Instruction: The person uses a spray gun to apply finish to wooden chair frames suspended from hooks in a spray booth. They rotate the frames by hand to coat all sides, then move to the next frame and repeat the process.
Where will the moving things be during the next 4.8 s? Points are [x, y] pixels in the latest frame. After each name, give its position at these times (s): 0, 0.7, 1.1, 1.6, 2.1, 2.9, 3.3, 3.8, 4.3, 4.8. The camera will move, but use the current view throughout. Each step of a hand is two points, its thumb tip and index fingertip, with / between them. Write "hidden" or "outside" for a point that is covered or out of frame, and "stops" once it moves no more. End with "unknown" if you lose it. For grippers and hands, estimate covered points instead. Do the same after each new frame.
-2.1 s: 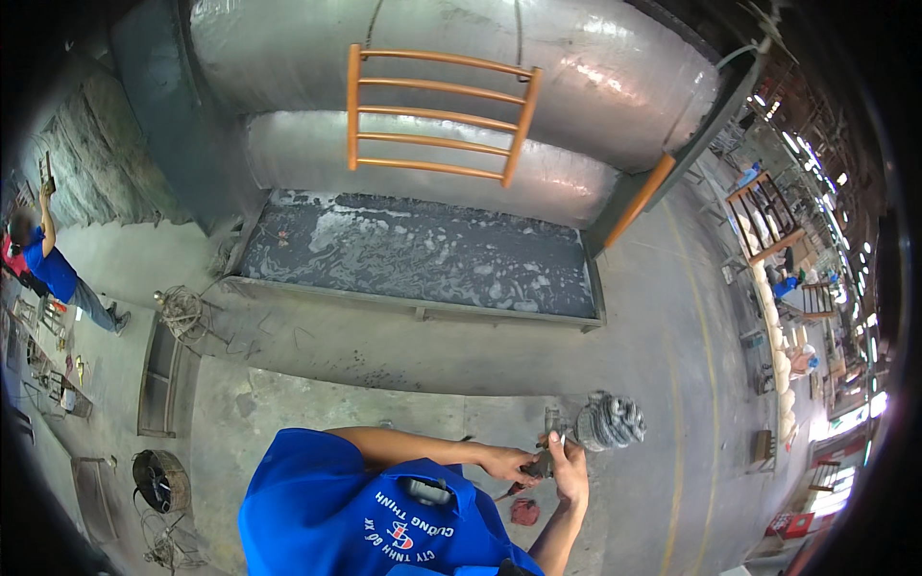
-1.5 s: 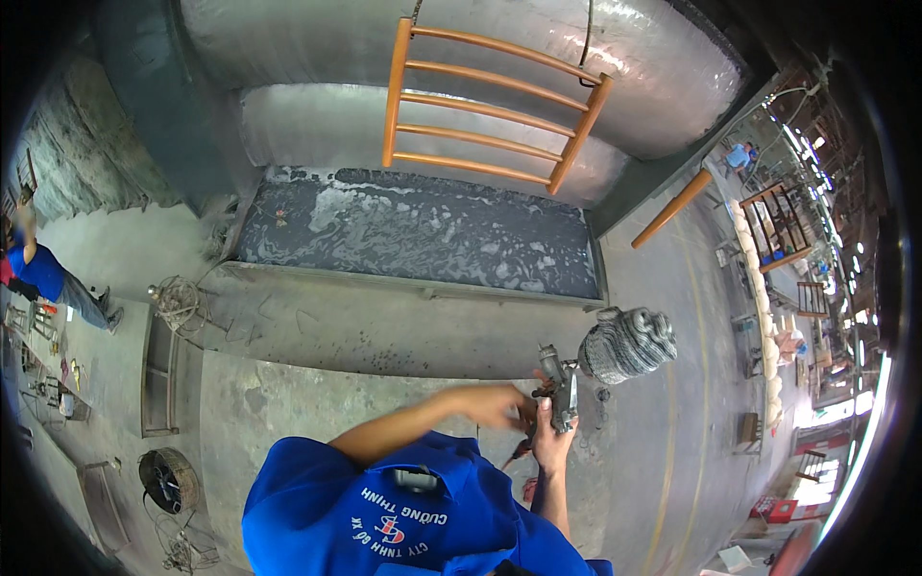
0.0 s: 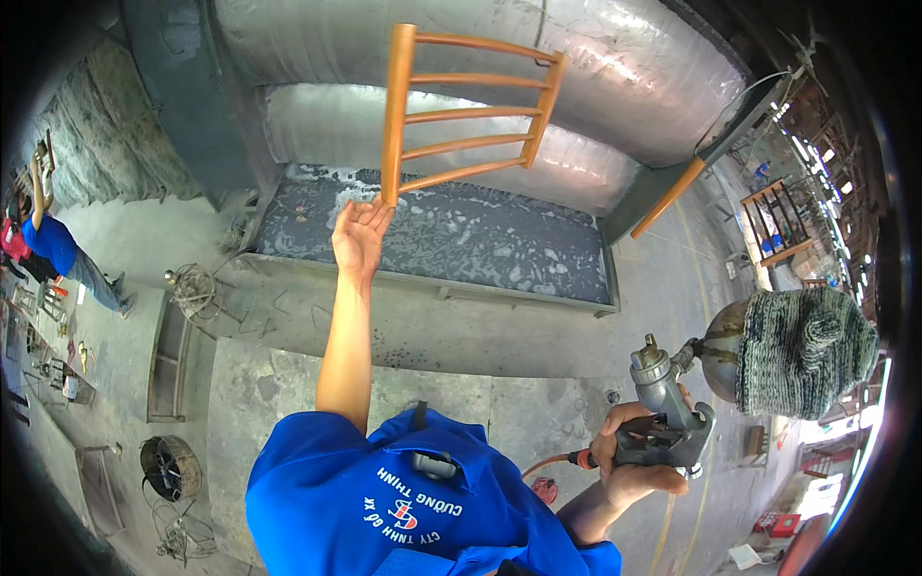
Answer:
wooden slatted chair frame: [473, 114] [427, 297] [421, 342] [528, 294] [571, 367] [520, 403] [473, 385] [445, 352] [408, 338] [375, 329]
spray gun with glove-covered cup: [699, 389] [707, 396] [679, 355] [692, 366] [701, 371] [696, 377] [605, 381] [387, 279] [326, 191] [246, 182]
metal hanging hook: [442, 6] [442, 6] [442, 6] [442, 6] [442, 6] [442, 6] [442, 6] [342, 25] [289, 20] outside
left hand: [342, 205]/[371, 199] [429, 273]/[420, 272] [415, 337]/[404, 328] [485, 356]/[481, 350] [464, 432]/[468, 418] [398, 480]/[436, 461] [250, 302]/[274, 263] [226, 94]/[247, 70] [145, 100]/[168, 70] [95, 99]/[125, 57]
right hand: [688, 492]/[671, 374] [705, 470]/[681, 395] [675, 396]/[660, 362] [668, 392]/[662, 371] [659, 368]/[673, 361] [649, 399]/[676, 364] [547, 436]/[603, 364] [353, 352]/[403, 266] [305, 254]/[335, 202] [232, 233]/[257, 203]

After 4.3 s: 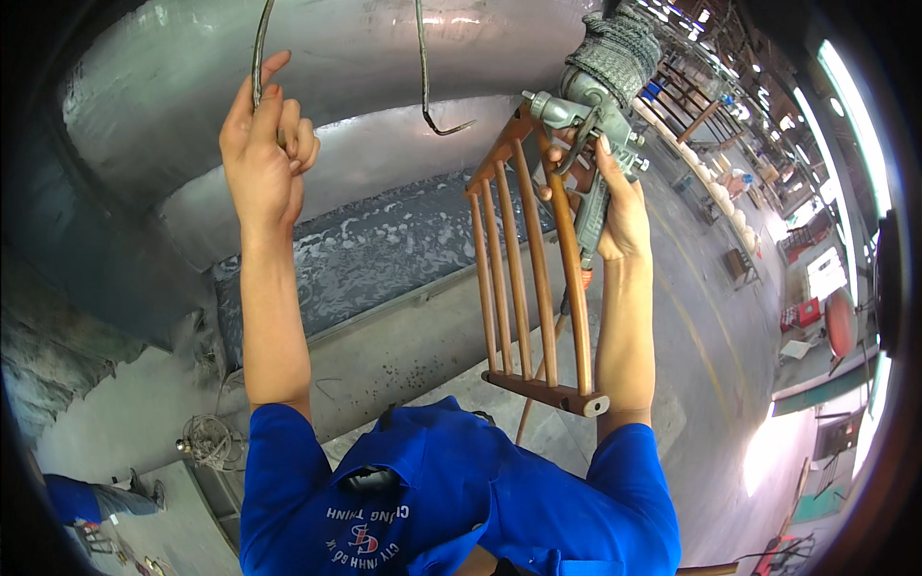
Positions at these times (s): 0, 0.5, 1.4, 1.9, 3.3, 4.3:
wooden slatted chair frame: [529, 262] [525, 270] [490, 280] [431, 193] [341, 213] [356, 306]
spray gun with glove-covered cup: [594, 115] [583, 108] [525, 73] [432, 27] [495, 17] [536, 99]
metal hanging hook: [259, 65] [249, 31] [292, 79] [273, 92] [165, 99] [334, 43]
metal hanging hook: [424, 75] [424, 75] [424, 75] [424, 75] [424, 75] [518, 75]
left hand: [276, 87]/[294, 59] [274, 37]/[296, 8] [338, 82]/[367, 59] [314, 116]/[313, 116] [283, 151]/[237, 124] [283, 176]/[331, 141]
right hand: [606, 142]/[575, 127] [592, 132]/[558, 129] [521, 72]/[497, 85] [424, 12]/[410, 29] [497, 13]/[478, 22] [565, 118]/[502, 104]

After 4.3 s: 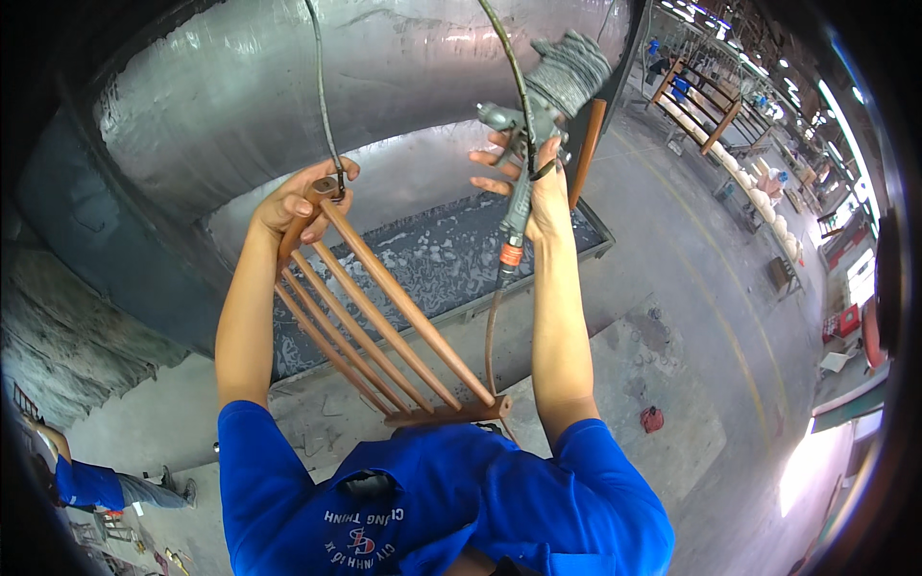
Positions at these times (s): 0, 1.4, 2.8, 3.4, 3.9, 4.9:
wooden slatted chair frame: [377, 317] [410, 220] [314, 233] [296, 265] [292, 283] [282, 256]
spray gun with glove-covered cup: [536, 122] [519, 121] [467, 132] [465, 126] [432, 140] [446, 128]
metal hanging hook: [523, 98] [492, 113] [383, 151] [392, 171] [334, 204] [349, 244]
left hand: [310, 207]/[353, 172] [437, 312]/[433, 298] [257, 309]/[300, 314] [241, 380]/[276, 363] [240, 398]/[279, 383] [235, 335]/[276, 342]
right hand: [561, 139]/[508, 128] [477, 171]/[473, 128] [462, 199]/[453, 162] [443, 192]/[444, 163] [418, 209]/[416, 178] [423, 218]/[463, 133]

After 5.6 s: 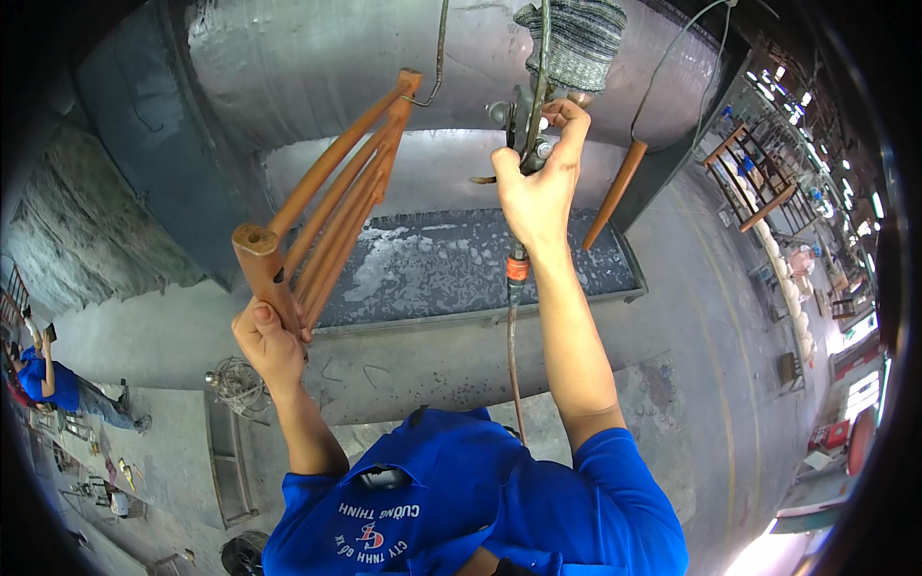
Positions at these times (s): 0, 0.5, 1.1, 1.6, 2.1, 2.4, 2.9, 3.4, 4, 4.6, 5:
wooden slatted chair frame: [331, 209] [308, 228] [362, 180] [390, 130] [336, 176] [273, 203] [190, 216] [198, 292] [495, 392] [815, 319] [842, 393]
spray gun with glove-covered cup: [536, 108] [530, 108] [504, 106] [501, 99] [499, 105] [467, 127] [522, 255] [647, 312] [702, 443] [681, 454] [658, 464]
metal hanging hook: [539, 89] [525, 92] [504, 89] [523, 74] [508, 65] [437, 54] [350, 78] [269, 115] hidden hidden hidden
left hand: [248, 308]/[291, 308] [231, 329]/[275, 322] [297, 275]/[318, 298] [366, 198]/[348, 232] [300, 224]/[324, 255] [237, 258]/[271, 277] [163, 317]/[199, 289] [191, 309]/[201, 316] [457, 363]/[456, 357] [731, 281]/[728, 283] [814, 377]/[812, 379]
right hand: [506, 152]/[547, 106] [500, 148]/[541, 103] [477, 155]/[525, 93] [483, 146]/[532, 86] [479, 131]/[512, 90] [451, 135]/[463, 107] [521, 281]/[524, 249] [630, 336]/[661, 316] [693, 441]/[698, 429] [664, 455]/[674, 454] [643, 459]/[653, 463]

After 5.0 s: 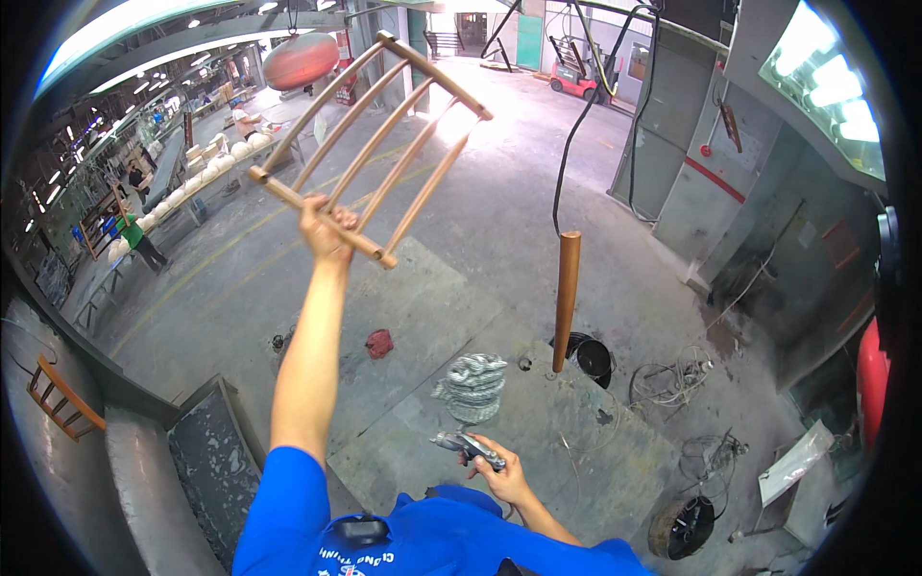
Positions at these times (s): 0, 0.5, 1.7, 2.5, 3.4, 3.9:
wooden slatted chair frame: [372, 148] [418, 123] [470, 179] [564, 210] hidden hidden
spray gun with glove-covered cup: [470, 432] [484, 436] [469, 432] [462, 418] [435, 564] outside
left hand: [320, 197]/[321, 198] [359, 178]/[361, 180] [396, 246]/[404, 242] [425, 407]/[447, 412] outside outside
right hand: [474, 458]/[469, 435] [477, 459]/[481, 439] [467, 457]/[466, 435] [470, 443]/[467, 419] outside outside

